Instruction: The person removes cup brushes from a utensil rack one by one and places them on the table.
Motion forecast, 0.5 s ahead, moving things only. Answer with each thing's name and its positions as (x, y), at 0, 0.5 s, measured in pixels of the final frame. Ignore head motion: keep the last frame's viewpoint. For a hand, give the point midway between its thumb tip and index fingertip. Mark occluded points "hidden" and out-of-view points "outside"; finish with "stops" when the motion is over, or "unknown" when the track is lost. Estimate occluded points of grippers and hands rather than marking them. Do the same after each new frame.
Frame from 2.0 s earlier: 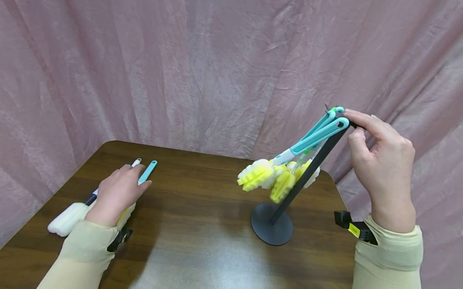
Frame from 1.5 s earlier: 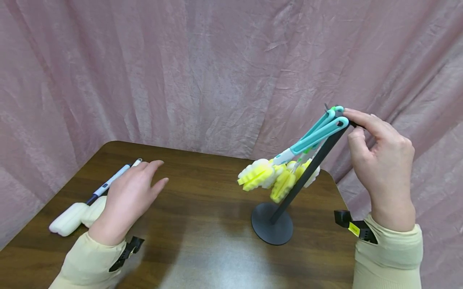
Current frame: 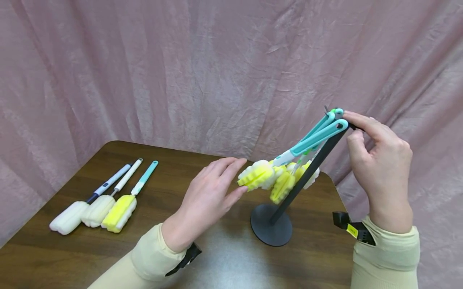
left hand: (244, 175) (266, 170)

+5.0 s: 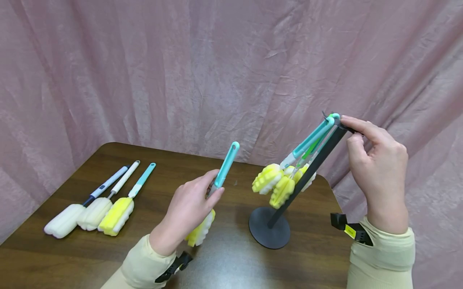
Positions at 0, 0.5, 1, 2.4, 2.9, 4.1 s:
yellow sponge brush with teal handle: (213, 192) (199, 191) (180, 185) (155, 185) (152, 187) (153, 195)
left hand: (220, 183) (205, 181) (185, 176) (160, 178) (157, 181) (163, 192)

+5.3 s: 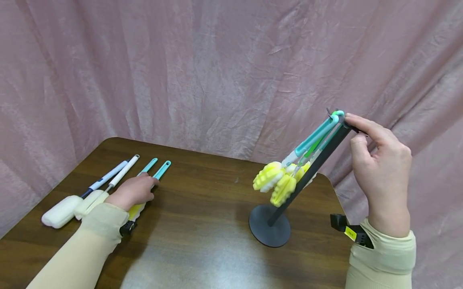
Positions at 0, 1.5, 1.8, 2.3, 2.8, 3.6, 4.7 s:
yellow sponge brush with teal and white handle: (293, 157) (295, 162) (301, 171) stops
left hand: (154, 190) (179, 202) (192, 205) (215, 206) (250, 191) (292, 172) (299, 170)

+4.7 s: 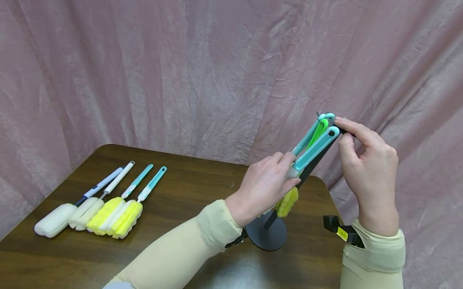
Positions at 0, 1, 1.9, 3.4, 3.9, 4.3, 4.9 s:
yellow sponge brush with teal and white handle: (293, 171) (291, 171) (286, 169) (241, 175) (227, 181) (217, 183) (206, 184)
left hand: (293, 173) (290, 170) (284, 169) (241, 178) (229, 181) (219, 182) (208, 183)

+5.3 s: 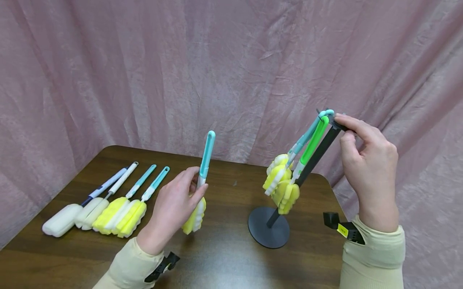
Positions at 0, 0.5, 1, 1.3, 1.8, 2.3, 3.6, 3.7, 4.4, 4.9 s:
yellow sponge brush with teal and white handle: (201, 181) (191, 183) (187, 182) (185, 182) (178, 184) (173, 188) (168, 190) (168, 190) (165, 194) (164, 195)
left hand: (203, 180) (194, 181) (190, 180) (187, 178) (182, 177) (178, 177) (174, 179) (174, 179) (172, 183) (170, 184)

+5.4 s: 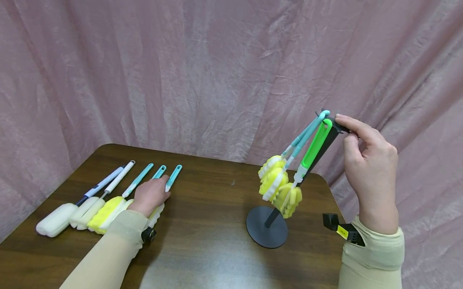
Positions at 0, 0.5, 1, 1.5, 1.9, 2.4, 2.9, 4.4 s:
left hand: (168, 185) (167, 186) (167, 187) (167, 187) (165, 189) (166, 189) (164, 186) (245, 192)

